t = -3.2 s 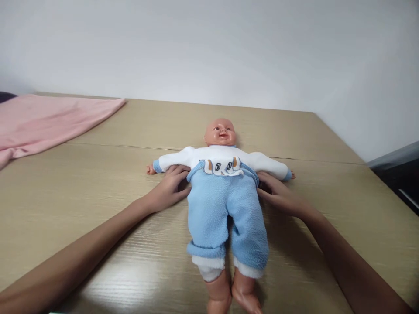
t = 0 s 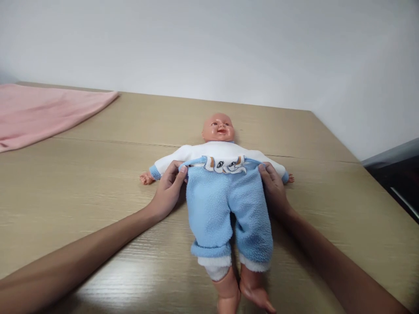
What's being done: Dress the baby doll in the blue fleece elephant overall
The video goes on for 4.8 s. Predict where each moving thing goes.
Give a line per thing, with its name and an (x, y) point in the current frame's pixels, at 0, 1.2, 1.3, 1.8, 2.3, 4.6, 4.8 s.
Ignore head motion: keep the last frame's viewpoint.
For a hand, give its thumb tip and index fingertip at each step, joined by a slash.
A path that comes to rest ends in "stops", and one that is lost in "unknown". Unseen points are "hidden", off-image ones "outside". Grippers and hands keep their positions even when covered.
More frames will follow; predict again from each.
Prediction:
blue fleece elephant overall: (228, 204) (223, 202) (224, 203) (218, 197) (219, 206) (225, 205) (225, 203)
left hand: (188, 165)/(186, 176) (183, 163)/(183, 168) (183, 164)/(183, 169) (191, 182)/(193, 178) (178, 185)/(179, 180) (202, 135)/(201, 140) (200, 148)/(196, 146)
right hand: (257, 164)/(256, 173) (187, 148)/(179, 142) (182, 158)/(169, 154) (195, 148)/(176, 144) (204, 151)/(183, 152) (213, 142)/(219, 145) (214, 143)/(219, 144)

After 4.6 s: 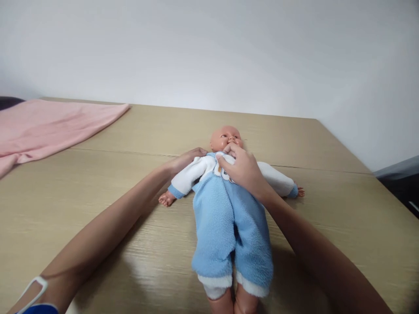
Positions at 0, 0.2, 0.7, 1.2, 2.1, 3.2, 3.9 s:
blue fleece elephant overall: (231, 218) (231, 216) (230, 213) (225, 204) (225, 204) (227, 211) (230, 214)
left hand: (208, 147)/(207, 151) (206, 160)/(202, 158) (205, 165)/(203, 161) (206, 159)/(203, 157) (206, 159)/(201, 158) (264, 173)/(261, 167) (282, 198)/(275, 188)
right hand: (218, 154)/(224, 157) (220, 155)/(225, 156) (225, 159)/(234, 163) (203, 256)/(199, 233) (238, 225)/(231, 219) (284, 183)/(296, 169) (261, 183)/(268, 177)

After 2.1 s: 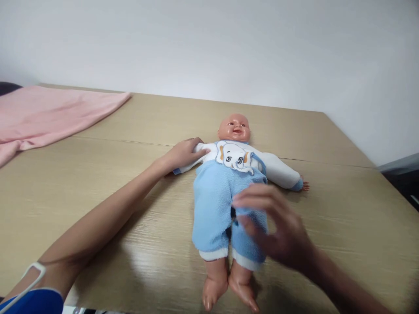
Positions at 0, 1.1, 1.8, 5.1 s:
blue fleece elephant overall: (229, 194) (231, 200) stops
left hand: (210, 149)/(204, 149) (269, 164)/(265, 158) (287, 188)/(279, 179) (245, 149)/(253, 145)
right hand: (243, 212)/(237, 206) (288, 175)/(301, 161) (266, 174)/(273, 168) unknown

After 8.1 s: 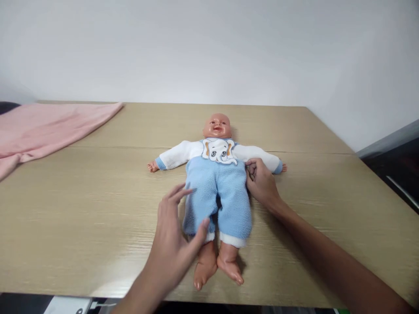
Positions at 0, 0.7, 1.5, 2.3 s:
left hand: (203, 217)/(192, 190) (195, 269)/(188, 234) (243, 166)/(238, 154) (254, 146)/(250, 141)
right hand: (246, 169)/(245, 165) (248, 168)/(247, 164) (265, 170)/(270, 156) (267, 160)/(272, 148)

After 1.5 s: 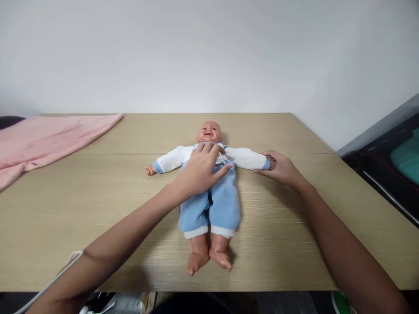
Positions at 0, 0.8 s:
left hand: (231, 165)/(226, 155) (241, 148)/(237, 143)
right hand: (254, 170)/(259, 157) (253, 159)/(257, 149)

